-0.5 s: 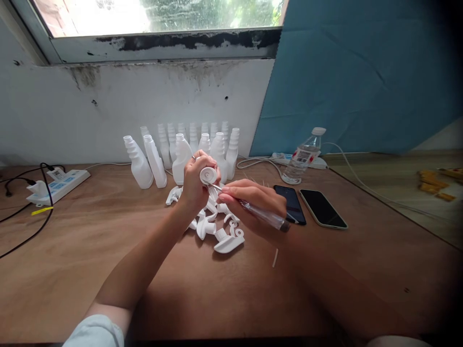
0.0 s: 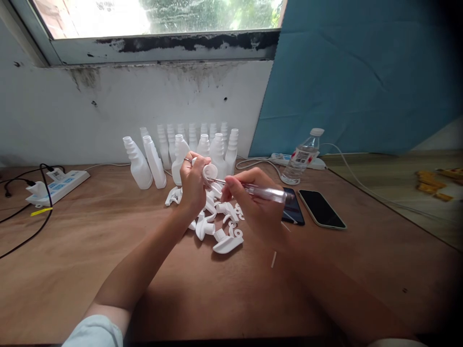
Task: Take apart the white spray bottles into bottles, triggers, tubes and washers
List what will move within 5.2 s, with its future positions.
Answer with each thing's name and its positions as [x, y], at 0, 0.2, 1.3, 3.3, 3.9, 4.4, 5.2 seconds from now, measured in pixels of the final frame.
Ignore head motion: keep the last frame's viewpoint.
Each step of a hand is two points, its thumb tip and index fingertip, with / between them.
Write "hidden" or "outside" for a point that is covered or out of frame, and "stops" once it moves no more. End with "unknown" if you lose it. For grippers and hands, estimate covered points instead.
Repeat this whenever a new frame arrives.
clear-handled screwdriver: [253, 190] [246, 206] [259, 191] [248, 198] [261, 206] [274, 203] [278, 201]
white spray trigger head: [208, 172] [208, 170] [208, 174] hidden [204, 176] [182, 190] [160, 204]
right hand: [226, 185]/[230, 191] [221, 196]/[222, 198] [230, 187]/[233, 188] [226, 189]/[231, 189] [242, 197]/[244, 194] [258, 196]/[259, 202] [265, 197]/[264, 199]

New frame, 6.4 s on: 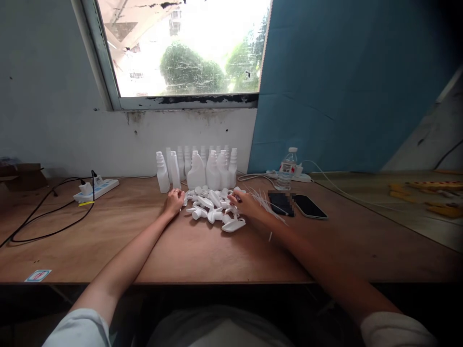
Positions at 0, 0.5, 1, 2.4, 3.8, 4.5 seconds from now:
clear-handled screwdriver: [237, 200] [246, 199] [236, 210] [258, 197] [257, 201] [258, 196]
white spray trigger head: [233, 224] [233, 224] [224, 225] stops
left hand: [184, 193]/[184, 196] [189, 193]/[191, 194] [193, 196]/[194, 197] [183, 193]/[184, 196] stops
right hand: [229, 198]/[233, 203] [235, 202]/[238, 201] [227, 216]/[226, 209] [252, 188]/[254, 197] [250, 190]/[253, 202] [257, 184]/[257, 196]

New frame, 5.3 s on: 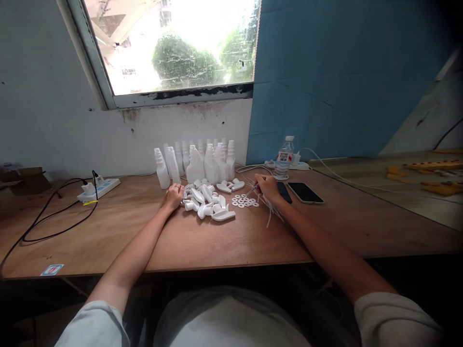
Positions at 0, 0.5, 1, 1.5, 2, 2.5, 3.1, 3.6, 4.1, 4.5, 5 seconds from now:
clear-handled screwdriver: [256, 185] [256, 186] [255, 186] [255, 186] [264, 182] [265, 183] [264, 185] hidden hidden hidden [248, 190]
left hand: [182, 187]/[184, 191] [182, 187]/[184, 191] [183, 187]/[184, 191] [182, 187]/[184, 191] [183, 187]/[184, 191] [183, 187]/[184, 191] [182, 187]/[184, 191] [183, 187]/[184, 191] [183, 187]/[185, 190] [194, 191]/[194, 189] [197, 194]/[193, 193]

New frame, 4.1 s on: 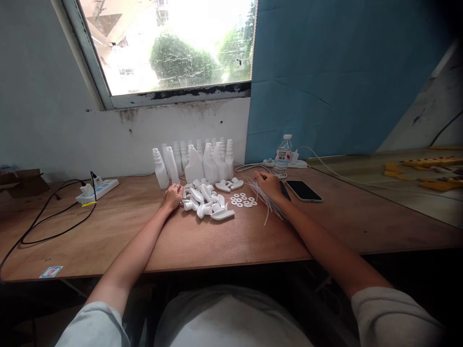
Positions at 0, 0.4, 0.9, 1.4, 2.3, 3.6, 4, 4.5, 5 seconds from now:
small white washer: hidden hidden hidden [244, 196] [233, 190] [224, 200] [223, 202] [223, 204] hidden
left hand: [183, 187]/[184, 190] [193, 191]/[193, 188] [196, 194]/[192, 193] [194, 187]/[187, 186] [222, 224]/[223, 218] [217, 217]/[221, 207] stops
right hand: [256, 173]/[254, 180] [250, 188]/[246, 188] [247, 185]/[248, 187] [244, 197]/[246, 199] [235, 195]/[233, 193] [226, 207]/[225, 209] [225, 211]/[225, 210] [225, 209]/[225, 211] [226, 212]/[221, 210]

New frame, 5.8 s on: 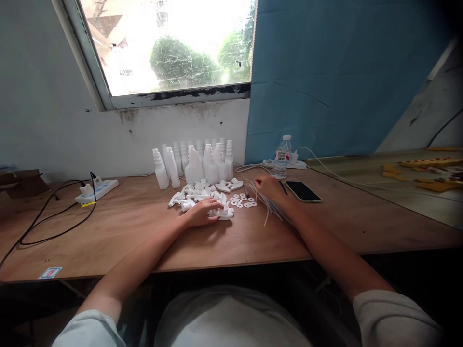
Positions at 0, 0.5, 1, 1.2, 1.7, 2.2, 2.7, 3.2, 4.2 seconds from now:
thin white dip tube: hidden hidden [263, 170] [262, 166] [255, 160] [228, 172] [220, 169] [216, 171] [215, 170]
left hand: [218, 217]/[223, 211] [217, 218]/[223, 211] [217, 217]/[222, 211] [217, 217]/[222, 211] [218, 218]/[222, 211] [217, 217]/[222, 211] [217, 218]/[222, 212] [217, 218]/[221, 212] [169, 178]/[163, 173]
right hand: [255, 182]/[253, 185] [264, 187]/[266, 185] [269, 184]/[268, 185] [271, 175]/[270, 175] [237, 178]/[237, 181] [221, 199]/[223, 201] [222, 197]/[223, 200] [220, 202]/[224, 207] [221, 205]/[223, 209]

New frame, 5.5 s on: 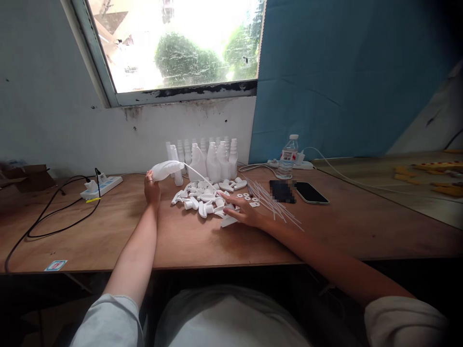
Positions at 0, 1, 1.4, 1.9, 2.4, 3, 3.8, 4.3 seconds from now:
white spray trigger head: [230, 218] [231, 219] [231, 217] [246, 186] [266, 160] [274, 149] [251, 152] [247, 151]
white plastic bottle: [165, 170] [163, 169] [171, 169] [211, 175] [223, 176] [253, 195] [249, 198] [246, 197]
left hand: [155, 181]/[154, 171] [154, 180]/[152, 171] [159, 177]/[160, 169] [193, 179]/[197, 168] [208, 184]/[206, 173] [252, 221]/[245, 193] [245, 215]/[239, 191] [241, 213]/[236, 192]
right hand: [224, 210]/[217, 193] [225, 209]/[218, 193] [224, 206]/[218, 193] [248, 175]/[242, 180] [260, 167]/[262, 166] [276, 160]/[264, 163] [296, 174]/[309, 172] [255, 164]/[243, 170]

